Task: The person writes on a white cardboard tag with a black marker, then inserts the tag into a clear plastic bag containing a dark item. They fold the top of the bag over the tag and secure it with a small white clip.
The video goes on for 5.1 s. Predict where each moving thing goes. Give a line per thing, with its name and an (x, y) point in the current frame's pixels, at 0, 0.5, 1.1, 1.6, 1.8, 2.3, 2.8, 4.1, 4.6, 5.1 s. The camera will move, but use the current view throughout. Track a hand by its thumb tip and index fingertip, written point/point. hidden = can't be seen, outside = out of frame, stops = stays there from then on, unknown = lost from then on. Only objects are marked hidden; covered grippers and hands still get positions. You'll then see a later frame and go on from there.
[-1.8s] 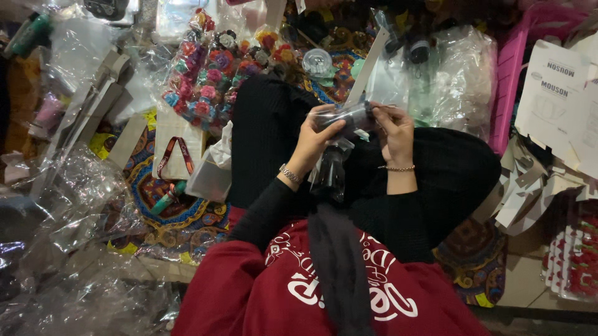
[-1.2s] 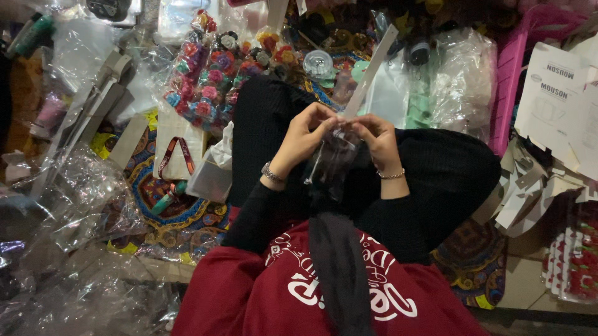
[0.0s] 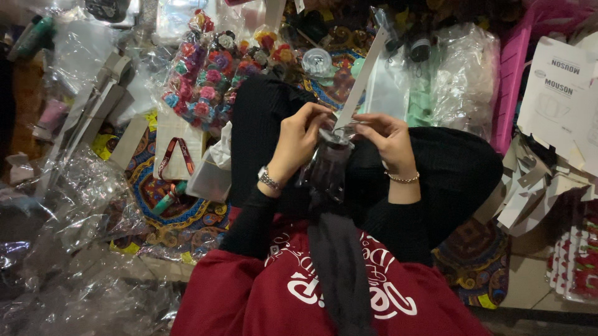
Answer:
long white cardboard strip: (363, 75) (363, 75) (363, 75) (363, 75) (363, 75) (363, 75) (363, 75) (321, 58) (328, 53) (359, 59)
dark bottle in clear bag: (330, 166) (329, 172) (324, 164) (325, 168) (327, 168) (328, 167) (325, 153) (325, 169) (328, 166) (336, 167)
small mint green stapler: hidden hidden hidden hidden hidden hidden hidden hidden (371, 89) (351, 112)
left hand: (326, 115)/(332, 111) (308, 132)/(333, 129) (328, 128)/(327, 97) (312, 132)/(333, 123) (317, 133)/(334, 125) (318, 128)/(333, 122) (319, 124)/(319, 106) (314, 129)/(316, 118) (324, 129)/(322, 118) (330, 127)/(329, 115)
right hand: (356, 126)/(357, 114) (368, 130)/(357, 127) (353, 133)/(356, 109) (362, 132)/(355, 125) (363, 130)/(351, 127) (355, 134)/(351, 125) (361, 131)/(357, 114) (351, 137)/(350, 115) (361, 95)/(368, 77) (345, 118)/(351, 99)

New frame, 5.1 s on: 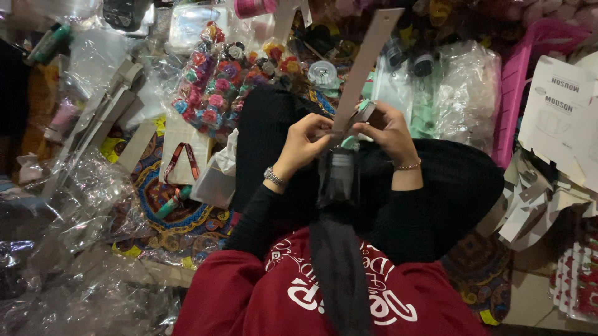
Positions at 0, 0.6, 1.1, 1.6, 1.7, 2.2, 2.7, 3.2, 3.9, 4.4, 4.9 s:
long white cardboard strip: (365, 71) (363, 56) (336, 63) (347, 79) (345, 83) (333, 81) (332, 74) stops
dark bottle in clear bag: (340, 175) (337, 176) (326, 175) (335, 171) (333, 172) (328, 166) (329, 161) stops
dark bottle in clear bag: (393, 52) (393, 52) (393, 52) (393, 52) (393, 52) (393, 52) (393, 52) (393, 52) (393, 52) (333, 106) (319, 108)
small mint green stapler: (358, 121) (352, 120) (392, 105) (383, 103) (378, 107) (370, 112) (358, 114) (359, 123) (360, 135) stops
left hand: (335, 136)/(335, 124) (343, 135)/(337, 127) (337, 129)/(333, 121) (346, 131)/(339, 111) (345, 129)/(338, 109) (340, 127)/(338, 115) (339, 125)/(339, 115) (340, 126)/(338, 115) (321, 113)/(328, 111) (300, 104)/(312, 94) (288, 110)/(290, 89)
right hand: (350, 128)/(356, 109) (346, 114)/(355, 107) (394, 99)/(394, 88) (383, 101)/(392, 84) (380, 104)/(388, 89) (371, 112)/(380, 95) (365, 113)/(369, 103) (368, 134)/(374, 112) (384, 103)/(395, 85) (393, 116)/(387, 118) (380, 118)/(371, 121)

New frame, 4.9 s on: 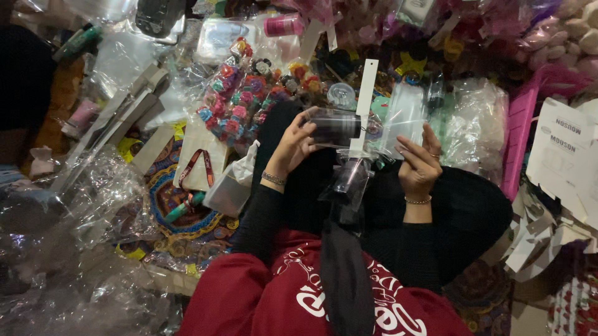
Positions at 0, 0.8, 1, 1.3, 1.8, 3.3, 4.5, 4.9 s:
dark bottle in clear bag: (336, 127) (350, 132) (352, 133) (354, 137) (350, 131) (350, 159) (357, 176) (352, 177)
left hand: (314, 127)/(316, 107) (342, 148)/(331, 103) (344, 147)/(332, 100) (348, 148)/(333, 100) (344, 144)/(330, 102) (348, 135)/(343, 129) (355, 157)/(350, 132) (342, 150)/(354, 137)
right hand: (402, 143)/(394, 145) (386, 145)/(391, 113) (383, 140)/(390, 116) (382, 140)/(388, 124) (381, 137)/(387, 126) (378, 141)/(375, 125) (375, 150)/(374, 137) (377, 149)/(371, 136)

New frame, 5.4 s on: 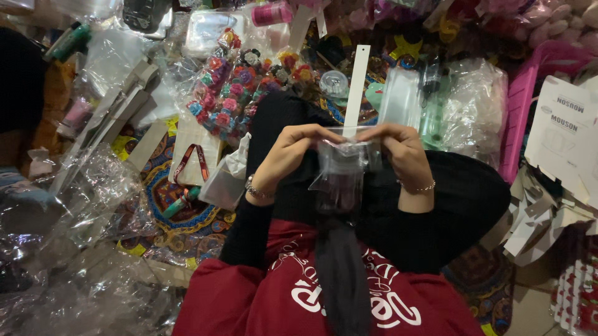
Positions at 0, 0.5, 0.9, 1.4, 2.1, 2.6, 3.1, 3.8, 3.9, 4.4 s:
long white cardboard strip: (356, 91) (356, 91) (356, 91) (356, 91) (356, 91) (346, 75) (347, 76) (348, 79) (351, 80) (358, 81)
dark bottle in clear bag: (341, 177) (337, 174) (336, 178) (342, 180) (338, 175) (333, 173) (349, 172) (345, 183) (348, 183) (352, 185)
small mint green stapler: hidden hidden hidden hidden hidden hidden (376, 139) (395, 113) (390, 113) (363, 127)
left hand: (312, 144)/(341, 139) (334, 136)/(330, 97) (321, 128)/(331, 120) (329, 145)/(343, 134) (328, 138)/(334, 126) (336, 130)/(335, 121) (343, 135)/(340, 123) (342, 141)/(339, 127) (342, 141)/(339, 127) (348, 143)/(346, 131)
right hand: (378, 138)/(359, 133) (359, 146)/(358, 108) (361, 135)/(358, 122) (366, 147)/(360, 136) (369, 143)/(361, 126) (358, 145)/(353, 125) (372, 140)/(378, 124) (376, 123)/(387, 106) (379, 120)/(392, 101) (351, 133)/(361, 116)

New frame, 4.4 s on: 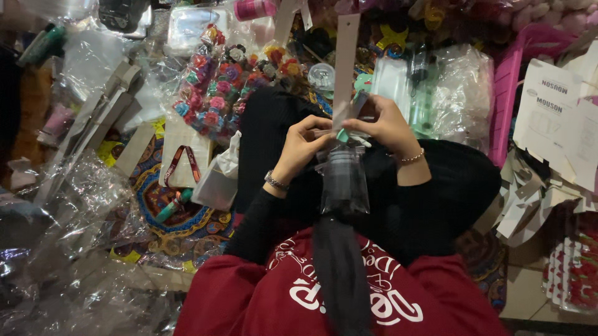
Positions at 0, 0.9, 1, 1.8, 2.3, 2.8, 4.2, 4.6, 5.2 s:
long white cardboard strip: (345, 72) (324, 77) (321, 76) (301, 80) stops
dark bottle in clear bag: (344, 177) (343, 177) (335, 173) (327, 143) (330, 140) (330, 138) (330, 144) (330, 144) hidden
dark bottle in clear bag: (420, 71) (420, 71) (420, 71) (420, 71) (420, 71) (420, 71) (322, 106) (336, 111) (335, 160)
small mint green stapler: (352, 119) (359, 111) (373, 101) (349, 128) (349, 135) (349, 135) (349, 135) (349, 135) hidden
left hand: (338, 136)/(335, 123) (333, 139)/(329, 123) (326, 133)/(324, 121) (308, 120)/(307, 109) (306, 119)/(305, 104) (306, 116)/(305, 104) (307, 120)/(298, 96) (319, 125)/(310, 101) (337, 135)/(337, 118)
right hand: (341, 126)/(350, 107) (347, 114)/(354, 102) (360, 106)/(368, 92) (348, 137)/(354, 129) (435, 82)/(444, 66) (442, 57)/(452, 41) (367, 99)/(367, 93) (372, 96)/(369, 91) (337, 128)/(346, 121)

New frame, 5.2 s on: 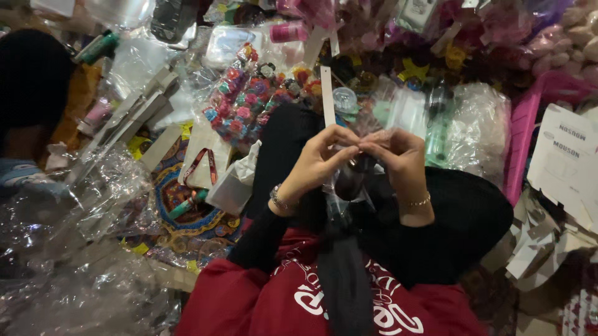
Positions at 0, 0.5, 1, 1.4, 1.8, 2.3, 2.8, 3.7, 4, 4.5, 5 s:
dark bottle in clear bag: (353, 175) (350, 172) (352, 177) (346, 181) (352, 179) (349, 181) (352, 175) (364, 182) (361, 194) (358, 186) (355, 186)
left hand: (358, 151)/(359, 136) (342, 142)/(343, 142) (341, 141)/(346, 127) (338, 145)/(351, 135) (339, 147)/(353, 139) (344, 148)/(354, 139) (344, 147)/(359, 134) (355, 158)/(356, 127) (347, 149)/(353, 139) (348, 159)/(356, 150) (336, 152)/(348, 137)
right hand: (358, 145)/(367, 140) (363, 143)/(369, 130) (378, 138)/(371, 132) (372, 142)/(369, 130) (360, 147)/(364, 140) (361, 152)/(368, 139) (379, 143)/(374, 132) (376, 156)/(378, 122) (381, 152)/(378, 138) (374, 158)/(368, 147) (382, 150)/(370, 143)

